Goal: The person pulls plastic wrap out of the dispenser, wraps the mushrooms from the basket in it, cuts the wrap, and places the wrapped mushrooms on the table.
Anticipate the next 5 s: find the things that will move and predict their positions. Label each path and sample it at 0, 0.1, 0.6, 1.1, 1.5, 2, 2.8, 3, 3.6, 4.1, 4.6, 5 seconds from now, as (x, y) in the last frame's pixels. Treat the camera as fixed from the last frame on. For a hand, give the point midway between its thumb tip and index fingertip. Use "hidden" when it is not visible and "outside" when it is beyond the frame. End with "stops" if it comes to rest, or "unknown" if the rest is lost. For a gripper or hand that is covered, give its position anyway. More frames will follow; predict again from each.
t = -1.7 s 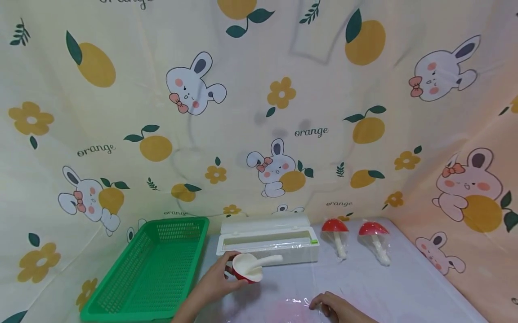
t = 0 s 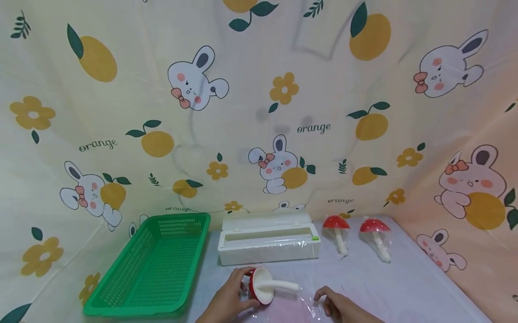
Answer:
red-capped toy mushroom: (266, 285) (267, 285) (266, 284) (266, 284) (266, 284) (265, 276) (264, 273) (264, 272) (265, 272) (265, 271) (269, 264) (270, 256)
clear plastic wrap sheet: (283, 302) (283, 302) (279, 301) (279, 300) (282, 288) (283, 274) (282, 268) (281, 267) (280, 271) (279, 272) (281, 263) (282, 255)
left hand: (263, 286) (262, 286) (238, 321) (233, 314) (236, 289) (237, 271) (244, 260) (246, 259) (259, 271) (261, 272) (266, 264) (265, 255)
right hand: (321, 312) (321, 312) outside (327, 319) (330, 301) (325, 276) (311, 256) (308, 256) (302, 264) (296, 279) (299, 263) (296, 257)

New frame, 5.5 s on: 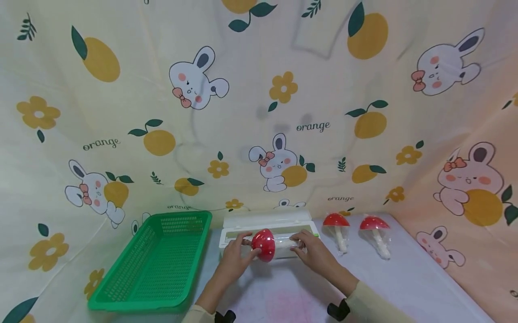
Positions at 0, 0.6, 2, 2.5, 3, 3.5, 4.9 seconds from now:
red-capped toy mushroom: (268, 245) (266, 236) (265, 209) (265, 203) (265, 198) (265, 194) (264, 225)
clear plastic wrap sheet: (280, 244) (278, 236) (278, 216) (278, 209) (278, 205) (279, 201) (274, 224)
left hand: (262, 243) (260, 238) (259, 214) (259, 207) (258, 203) (258, 200) (257, 225)
right hand: (294, 246) (291, 240) (294, 211) (294, 205) (294, 201) (295, 196) (292, 221)

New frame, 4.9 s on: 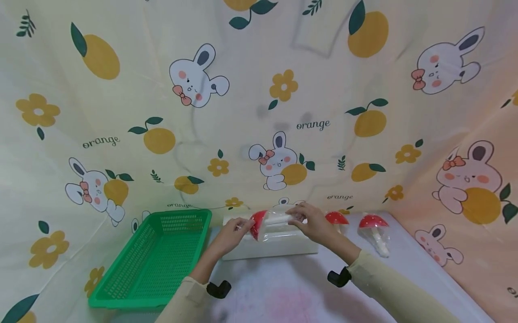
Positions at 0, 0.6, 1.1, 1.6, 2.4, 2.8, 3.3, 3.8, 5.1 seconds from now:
red-capped toy mushroom: (264, 223) (264, 229) (267, 228) (265, 223) (263, 211) (262, 209) (262, 207) (263, 221) (267, 260)
clear plastic wrap sheet: (274, 223) (274, 226) (277, 225) (276, 221) (275, 212) (273, 209) (273, 208) (274, 222) (278, 258)
left hand: (257, 223) (261, 235) (262, 233) (260, 226) (259, 214) (258, 212) (257, 210) (259, 225) (267, 263)
right hand: (292, 219) (293, 223) (293, 230) (293, 224) (292, 211) (292, 209) (292, 206) (293, 220) (298, 264)

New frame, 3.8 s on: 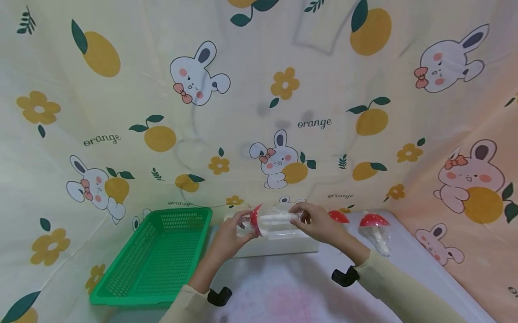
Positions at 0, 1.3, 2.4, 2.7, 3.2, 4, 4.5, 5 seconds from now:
red-capped toy mushroom: (264, 220) (267, 258) (274, 269) (279, 271) stops
clear plastic wrap sheet: (275, 221) (278, 256) (280, 258) stops
left hand: (260, 224) (267, 262) (270, 259) (273, 252) (282, 235) (305, 228) (314, 230) (316, 231)
right hand: (294, 219) (298, 262) (318, 251) (318, 234) (313, 229) stops

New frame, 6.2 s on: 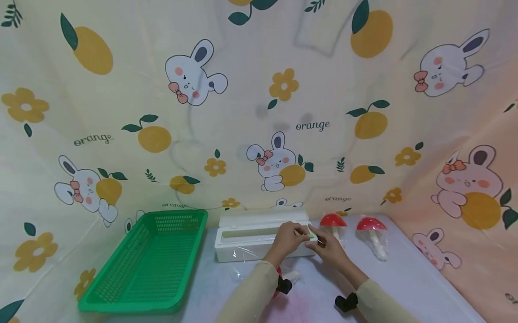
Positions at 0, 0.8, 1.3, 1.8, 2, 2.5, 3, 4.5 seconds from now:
green slide cutter of the dispenser: (312, 236) (302, 236) (274, 239) (265, 240) (264, 240) (240, 243) (226, 243) hidden
left hand: (313, 237) (304, 236) (279, 239) (269, 240) (265, 241) (242, 242) (228, 243) (235, 245)

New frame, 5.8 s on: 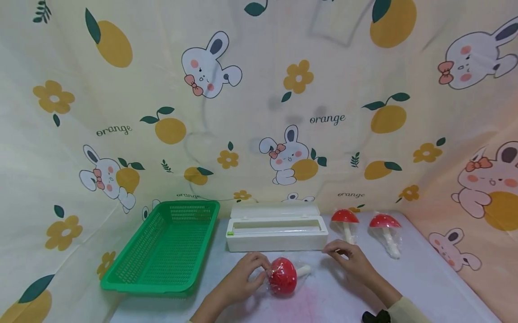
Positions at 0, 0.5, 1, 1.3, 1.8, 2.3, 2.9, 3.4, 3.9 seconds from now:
red-capped toy mushroom: (286, 275) (289, 280) (289, 279) (288, 278) (286, 274) (281, 265) (277, 259) stops
clear plastic wrap sheet: (288, 269) (295, 275) (298, 274) (296, 273) (292, 272) (287, 265) (287, 261) (285, 264) (284, 264)
left hand: (273, 273) (281, 294) (284, 290) (281, 283) (279, 278) (273, 261) (264, 255) (266, 256) (265, 251)
right hand: (330, 252) (331, 259) (324, 261) (310, 265) (306, 275) (303, 267) (305, 256) (302, 263) (301, 263)

